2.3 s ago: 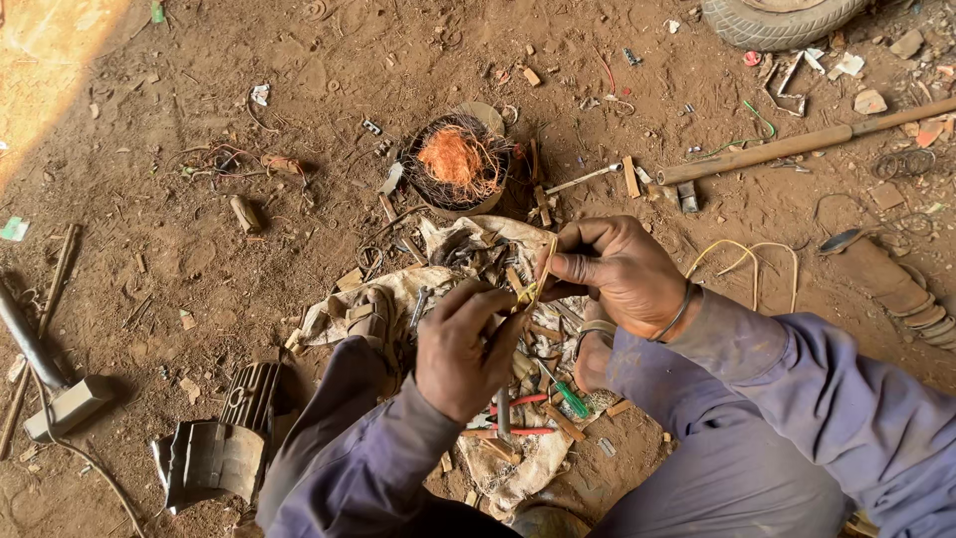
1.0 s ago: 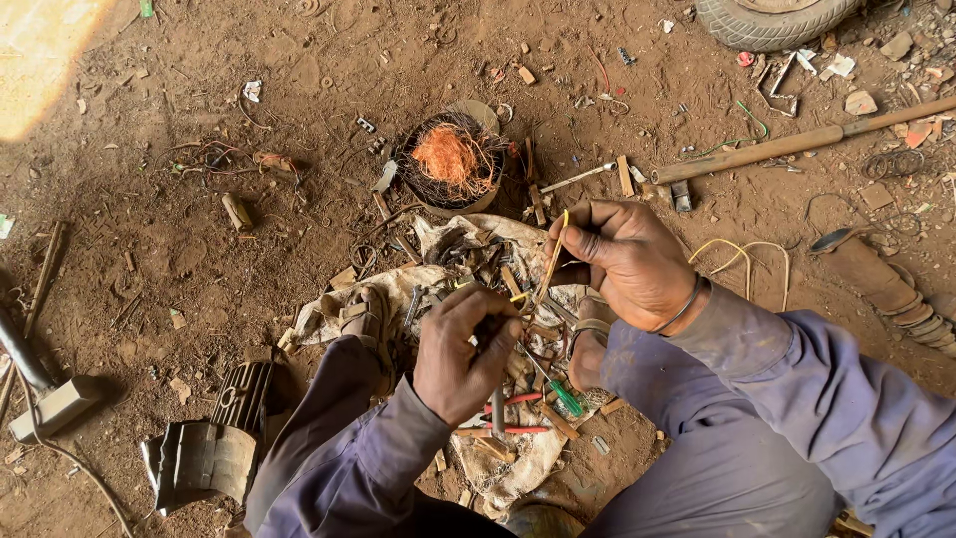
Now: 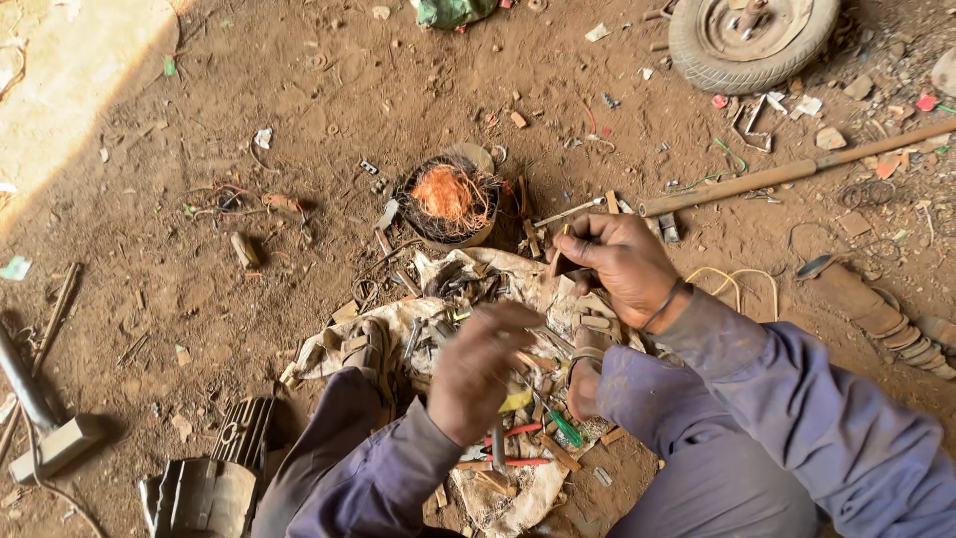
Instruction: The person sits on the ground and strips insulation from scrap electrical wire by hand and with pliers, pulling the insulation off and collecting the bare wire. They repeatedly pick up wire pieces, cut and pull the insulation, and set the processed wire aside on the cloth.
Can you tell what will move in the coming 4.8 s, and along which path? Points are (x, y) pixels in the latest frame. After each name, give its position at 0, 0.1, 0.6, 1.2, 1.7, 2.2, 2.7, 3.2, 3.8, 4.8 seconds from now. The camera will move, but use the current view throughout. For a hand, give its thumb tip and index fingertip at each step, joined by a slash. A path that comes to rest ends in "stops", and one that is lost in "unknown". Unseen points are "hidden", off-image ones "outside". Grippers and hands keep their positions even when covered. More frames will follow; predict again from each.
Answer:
yellow insulated copper wire: (556, 260) (544, 261) (528, 242) (571, 240) (593, 239) (554, 290) (502, 357) (496, 318) (513, 261) (512, 235)
left hand: (521, 337)/(542, 338) (485, 320)/(506, 310) (523, 297)/(524, 290) (556, 300)/(568, 270) (555, 315)/(551, 308) (486, 400)/(498, 395) (433, 451)/(423, 448) (451, 450)/(455, 434) (505, 355)/(488, 324) (510, 266)/(520, 302)
right hand: (560, 240)/(556, 247) (556, 241)/(551, 248) (542, 184)/(544, 188) (550, 164)/(560, 170) (632, 85)/(624, 103) (839, 109)/(815, 127) (529, 316)/(543, 328) (526, 299)/(512, 296) (521, 257)/(510, 255) (543, 144)/(527, 148)

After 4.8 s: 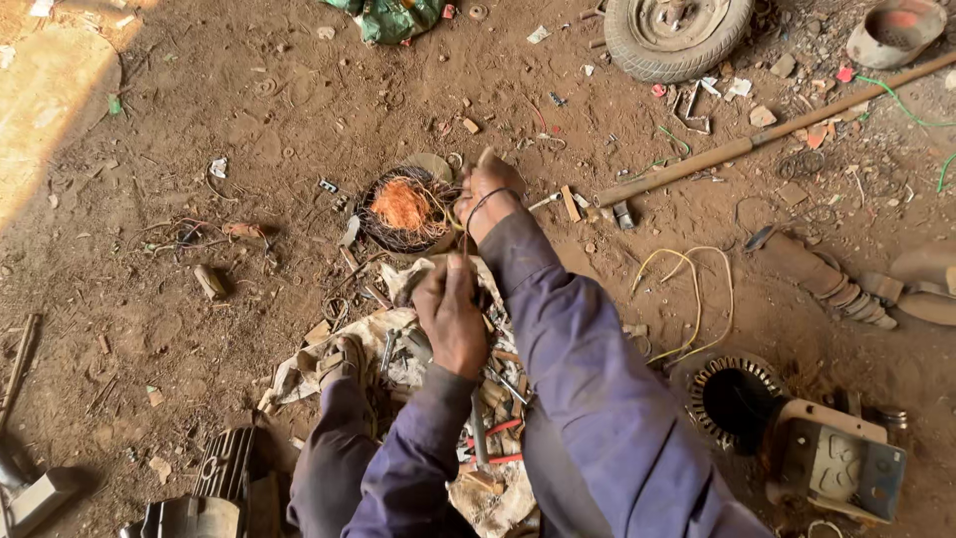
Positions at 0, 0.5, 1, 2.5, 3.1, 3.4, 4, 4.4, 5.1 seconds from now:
yellow insulated copper wire: (462, 239) (407, 285) (428, 356) (474, 353) (459, 350) (471, 368) (478, 326) (487, 283) (453, 349)
left hand: (459, 269)/(473, 302) (324, 339)/(359, 384) (372, 324)/(391, 311) (479, 368)/(470, 343) (463, 362)/(463, 360) (473, 370)/(473, 390) (455, 372)/(466, 391) (430, 352)/(450, 356) (354, 352)/(370, 349)
right hand: (485, 149)/(469, 154) (449, 275)/(431, 270) (447, 345)/(438, 331) (485, 360)/(483, 347) (484, 345)/(463, 337) (482, 367)/(473, 360) (495, 292)/(499, 294) (487, 296)/(495, 282) (491, 349)/(478, 348)

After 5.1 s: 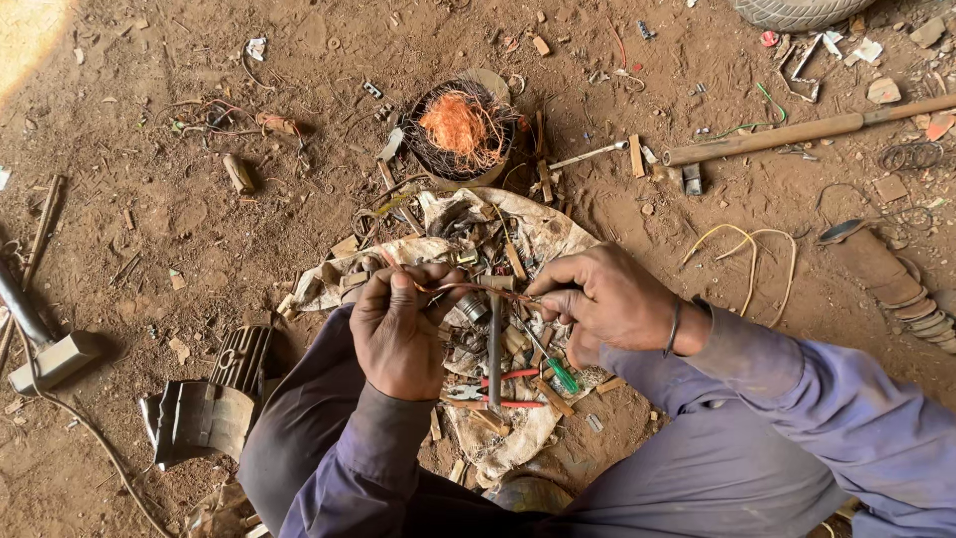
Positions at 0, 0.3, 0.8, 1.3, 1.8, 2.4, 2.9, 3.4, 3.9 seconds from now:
yellow insulated copper wire: (505, 293) (533, 304) (545, 294) (535, 298) (497, 300) (492, 319) (511, 334) (534, 350) (533, 362)
small silvery blade: hidden hidden hidden hidden hidden hidden hidden (587, 434) (549, 351)
left hand: (398, 277)/(415, 276) (417, 280)/(379, 259) (507, 310)/(511, 296) (436, 313)/(442, 290) (458, 312)/(458, 320) (457, 342)/(450, 351) (495, 340)/(497, 354) (521, 352)/(516, 365) (521, 376)/(525, 383)
right hand: (545, 300)/(530, 297) (553, 295)/(544, 295) (585, 291)/(563, 282) (636, 279)/(597, 283) (649, 238)/(641, 198) (615, 401)/(619, 397) (591, 416)/(595, 413) (582, 418)/(585, 416) (545, 348)/(542, 356)

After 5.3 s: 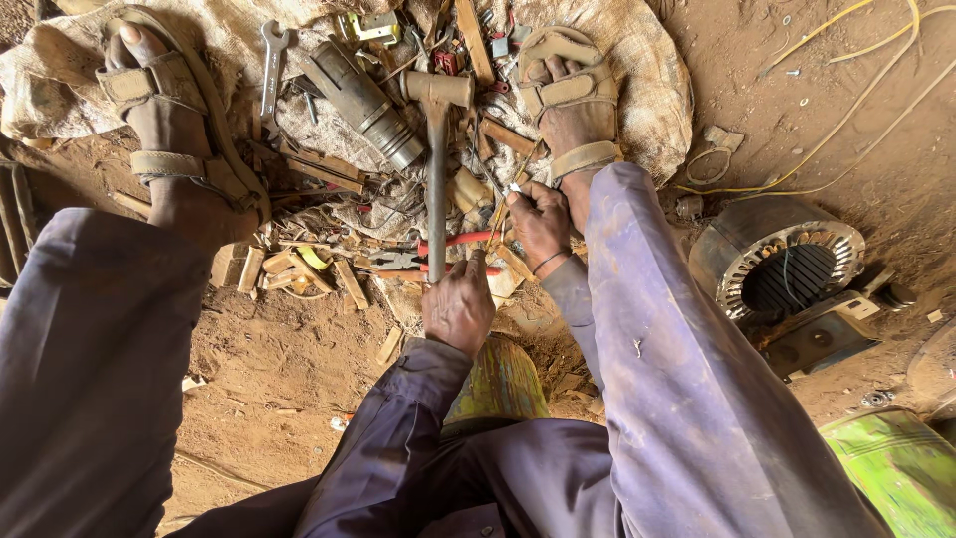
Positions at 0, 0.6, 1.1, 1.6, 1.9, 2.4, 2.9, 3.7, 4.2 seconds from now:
small silvery blade: (514, 188) (513, 194) (512, 194) (509, 202) (510, 207) (507, 198) (507, 201) stops
left hand: (475, 273)/(476, 250) (475, 274)/(473, 248) (474, 274)/(474, 249) (471, 269)/(468, 261) (466, 268)/(462, 265) (469, 278)/(466, 270) (472, 277)/(464, 267) (469, 275)/(467, 283) (469, 280)/(465, 275)
right hand: (503, 184)/(505, 196) (504, 191)/(503, 196) (503, 194)/(508, 201) (491, 212)/(499, 224) (501, 212)/(501, 226) (501, 198)/(513, 205) (499, 204)/(513, 215) (499, 211)/(513, 221) (496, 210)/(506, 220)

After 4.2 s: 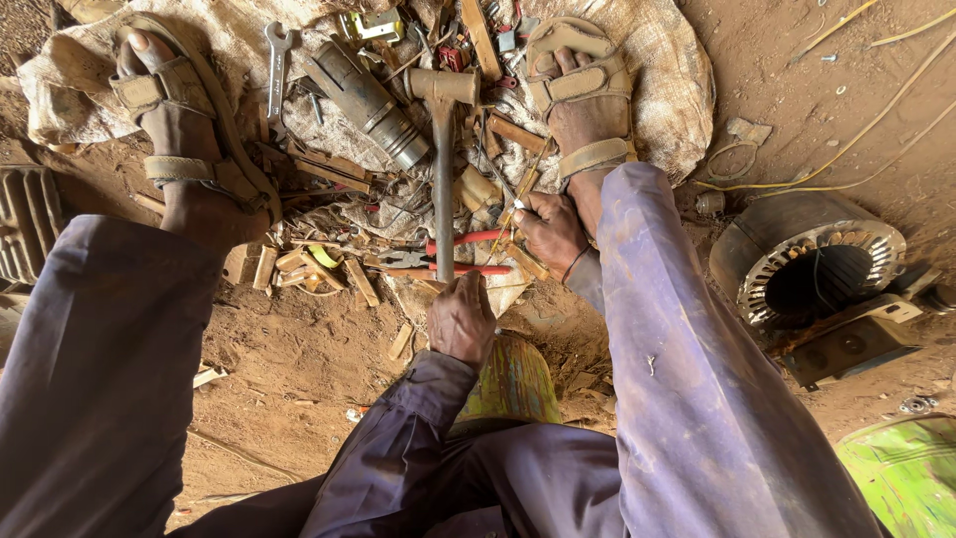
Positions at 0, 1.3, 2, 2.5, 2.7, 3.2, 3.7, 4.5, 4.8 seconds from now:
small silvery blade: (518, 205) (514, 203) (510, 208) (518, 215) (516, 211) (516, 208) (507, 218) (505, 220) (506, 228)
left hand: (479, 278)/(477, 272) (478, 278)/(476, 281) (469, 267)/(469, 254) (469, 265)/(477, 265) (477, 276)/(479, 271) (473, 280)/(475, 275) (477, 279)/(479, 274) (475, 282)/(475, 293) (475, 284)/(475, 296)
right hand: (506, 207)/(516, 219) (506, 207)/(521, 220) (508, 208)/(513, 214) (512, 214)/(509, 228) (510, 215)/(510, 227) (513, 211)/(512, 221) (507, 214)/(506, 226) (499, 214)/(504, 226) (502, 227)/(508, 240)

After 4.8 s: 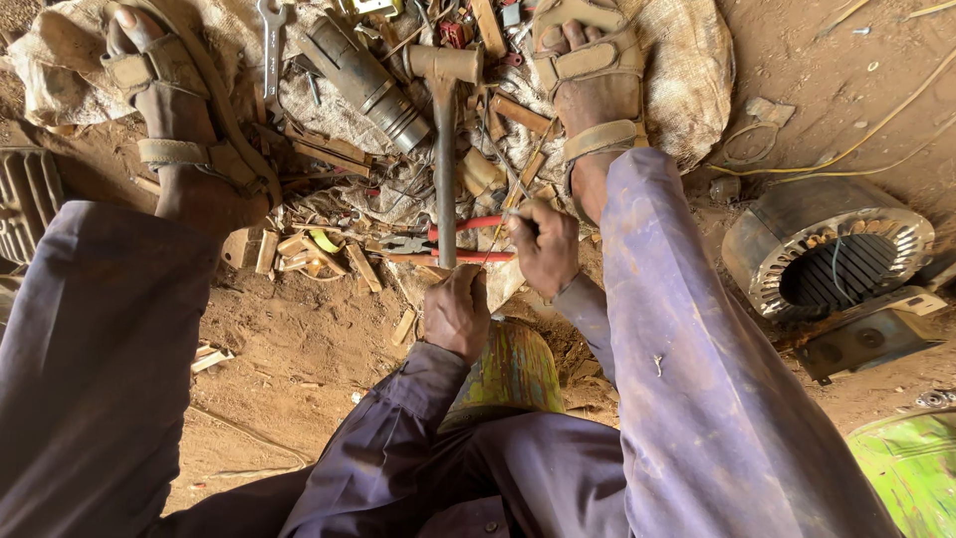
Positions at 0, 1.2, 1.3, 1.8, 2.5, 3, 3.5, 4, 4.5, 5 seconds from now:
yellow insulated copper wire: (503, 215) (516, 214) (516, 214) (516, 218) (518, 222) (523, 220) (526, 222) (531, 232) stops
small silvery blade: (511, 214) (531, 189) (531, 189) (534, 190) (540, 188) (545, 189) (546, 191) (548, 193) (552, 196) (548, 215)
left hand: (478, 271)/(479, 282) (484, 292)/(479, 275) (487, 294)/(481, 273) (491, 295)/(484, 274) (506, 294)/(498, 268) (502, 290)/(493, 267) (501, 292)/(491, 276) (517, 305)/(508, 273) stops
right hand: (506, 212)/(513, 226) (530, 193)/(536, 197) (531, 192)/(538, 198) (531, 191)/(533, 199) (531, 195)/(539, 206) (544, 188)/(549, 203) (545, 188)/(548, 202) (542, 191)/(552, 206) (545, 192)/(550, 201) (541, 212)/(544, 229)

